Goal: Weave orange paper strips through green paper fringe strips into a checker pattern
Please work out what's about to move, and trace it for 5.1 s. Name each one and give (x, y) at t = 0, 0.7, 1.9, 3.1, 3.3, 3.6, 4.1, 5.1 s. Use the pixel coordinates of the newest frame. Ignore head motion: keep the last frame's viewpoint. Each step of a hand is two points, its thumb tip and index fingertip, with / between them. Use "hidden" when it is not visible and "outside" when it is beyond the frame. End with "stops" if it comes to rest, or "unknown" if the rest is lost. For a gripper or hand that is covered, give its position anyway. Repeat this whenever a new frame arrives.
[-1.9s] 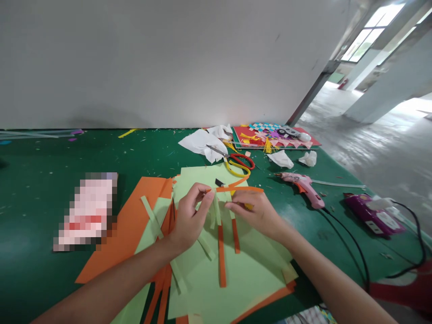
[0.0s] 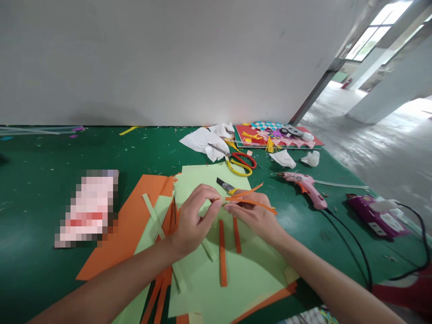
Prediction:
green fringed paper: (221, 202) (223, 202) (224, 204) (224, 203) (224, 203) (224, 203) (225, 204) (215, 208)
orange paper strip: (248, 202) (250, 208) (247, 213) (249, 208) (248, 214) (243, 218) (249, 216) (238, 193)
left hand: (218, 200)/(222, 205) (220, 202)/(224, 206) (223, 203)/(227, 206) (222, 202)/(224, 205) (223, 202)/(224, 205) (223, 202)/(224, 205) (224, 202)/(225, 205) (217, 191)/(216, 198)
right hand: (225, 206)/(226, 211) (223, 207)/(232, 214) (226, 206)/(235, 218) (227, 209)/(226, 212) (228, 208)/(229, 216) (229, 209)/(233, 220) (229, 211)/(233, 220) (257, 199)/(253, 188)

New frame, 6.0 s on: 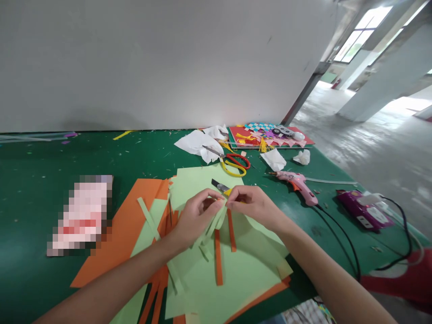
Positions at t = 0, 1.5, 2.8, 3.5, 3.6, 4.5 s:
green fringed paper: (217, 219) (223, 184) (233, 191) (226, 185) (210, 174) (203, 172)
orange paper strip: hidden (233, 214) (235, 220) (232, 216) (222, 201) (216, 194)
left hand: (220, 200)/(221, 201) (216, 194)/(212, 206) (218, 200)/(219, 217) (217, 194)/(214, 208) (207, 184)/(206, 197) (202, 180)/(202, 191)
right hand: (226, 205)/(230, 208) (225, 197)/(226, 206) (225, 202)/(220, 204) (226, 193)/(230, 197) (229, 191)/(232, 196) (221, 255)/(224, 252)

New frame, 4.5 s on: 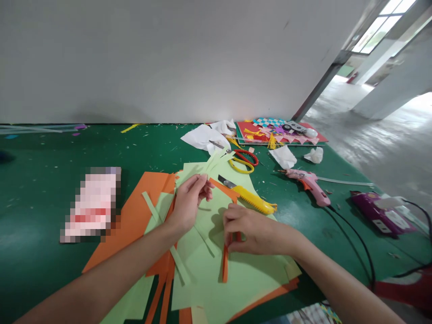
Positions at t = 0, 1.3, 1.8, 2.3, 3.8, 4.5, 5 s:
green fringed paper: (211, 167) (231, 157) (220, 161) (210, 166) (235, 200) (237, 199) (234, 203)
orange paper strip: (224, 190) hidden hidden (225, 189) (230, 225) stops
orange paper strip: (225, 255) (221, 238) (221, 238) hidden (248, 165) (242, 172) (238, 186)
left hand: (209, 175)/(209, 187) (217, 191)/(215, 196) (214, 180)/(216, 176) (211, 176)/(210, 187) (229, 198)/(219, 210) stops

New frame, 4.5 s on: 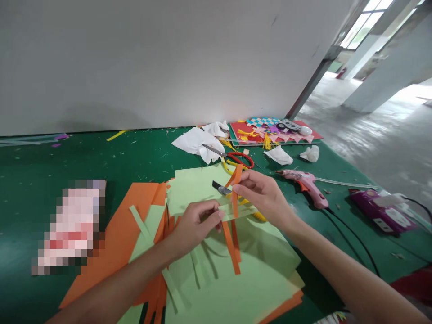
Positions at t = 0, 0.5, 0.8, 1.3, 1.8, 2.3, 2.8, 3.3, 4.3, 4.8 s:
green fringed paper: (233, 211) (229, 214) (231, 215) (233, 220) (234, 220) (236, 216) (234, 213) (230, 212) (239, 218) (239, 217)
orange paper strip: (228, 238) (229, 240) (221, 240) (219, 244) (221, 243) (223, 240) (221, 239) (220, 239) (220, 247) (220, 246)
orange paper strip: (236, 182) (232, 198) (237, 205) (239, 209) (238, 213) (237, 212) (238, 210) (236, 210) (241, 180) (237, 187)
left hand: (225, 211)/(215, 224) (224, 211)/(215, 224) (222, 210)/(210, 222) (223, 215)/(211, 226) (223, 213)/(212, 224) (229, 214)/(215, 230) (227, 213)/(216, 232) (225, 206)/(217, 225) (226, 211)/(208, 227) (224, 210)/(205, 224)
right hand: (232, 186)/(235, 188) (228, 194)/(228, 195) (231, 201)/(232, 202) (233, 203)/(234, 204) (232, 209)/(230, 210) (231, 206)/(229, 208) (234, 204)/(232, 205) (231, 208)/(229, 207) (239, 183)/(240, 180) (234, 190)/(235, 189)

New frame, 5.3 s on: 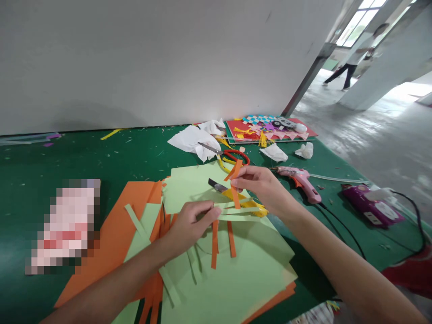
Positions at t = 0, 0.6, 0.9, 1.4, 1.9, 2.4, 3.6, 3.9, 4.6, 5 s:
orange paper strip: (234, 180) (232, 189) (234, 187) (234, 189) (233, 189) (231, 195) (230, 212) (231, 211) (227, 212) (224, 219)
left hand: (220, 206)/(200, 219) (219, 207)/(200, 220) (220, 207)/(208, 228) (220, 208)/(210, 229) (220, 208)/(207, 228) (218, 207)/(201, 220) (221, 212)/(206, 227) (222, 212)/(206, 228) (220, 209)/(200, 221) (219, 207)/(201, 221)
right hand: (230, 182)/(233, 183) (229, 186)/(231, 188) (232, 182)/(232, 184) (232, 184)/(232, 186) (231, 185)/(232, 187) (226, 191)/(231, 192) (227, 192)/(216, 176) (225, 195)/(219, 192) (225, 192)/(223, 195) (221, 197)/(219, 198)

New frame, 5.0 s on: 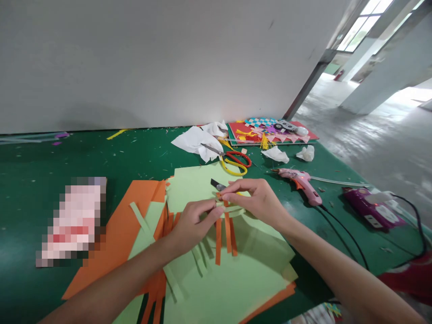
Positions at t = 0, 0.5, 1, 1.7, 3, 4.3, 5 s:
green fringed paper: (233, 210) (233, 210) (222, 186) (215, 181) (219, 196) (236, 186) (230, 184)
orange paper strip: (219, 236) (218, 237) (213, 218) (210, 215) (213, 222) (214, 202) (197, 176)
orange paper strip: (227, 217) (226, 217) (215, 203) (211, 199) (215, 204) (223, 197) (209, 178)
left hand: (221, 206)/(204, 219) (220, 206)/(203, 218) (205, 194)/(197, 212) (200, 189)/(191, 209) (209, 198)/(200, 217) (206, 199)/(208, 199) (211, 193)/(217, 197)
right hand: (224, 196)/(222, 197) (224, 194)/(222, 198) (250, 164)/(246, 175) (213, 206)/(222, 219) (226, 200)/(216, 192) (232, 193)/(223, 195) (233, 197)/(214, 195)

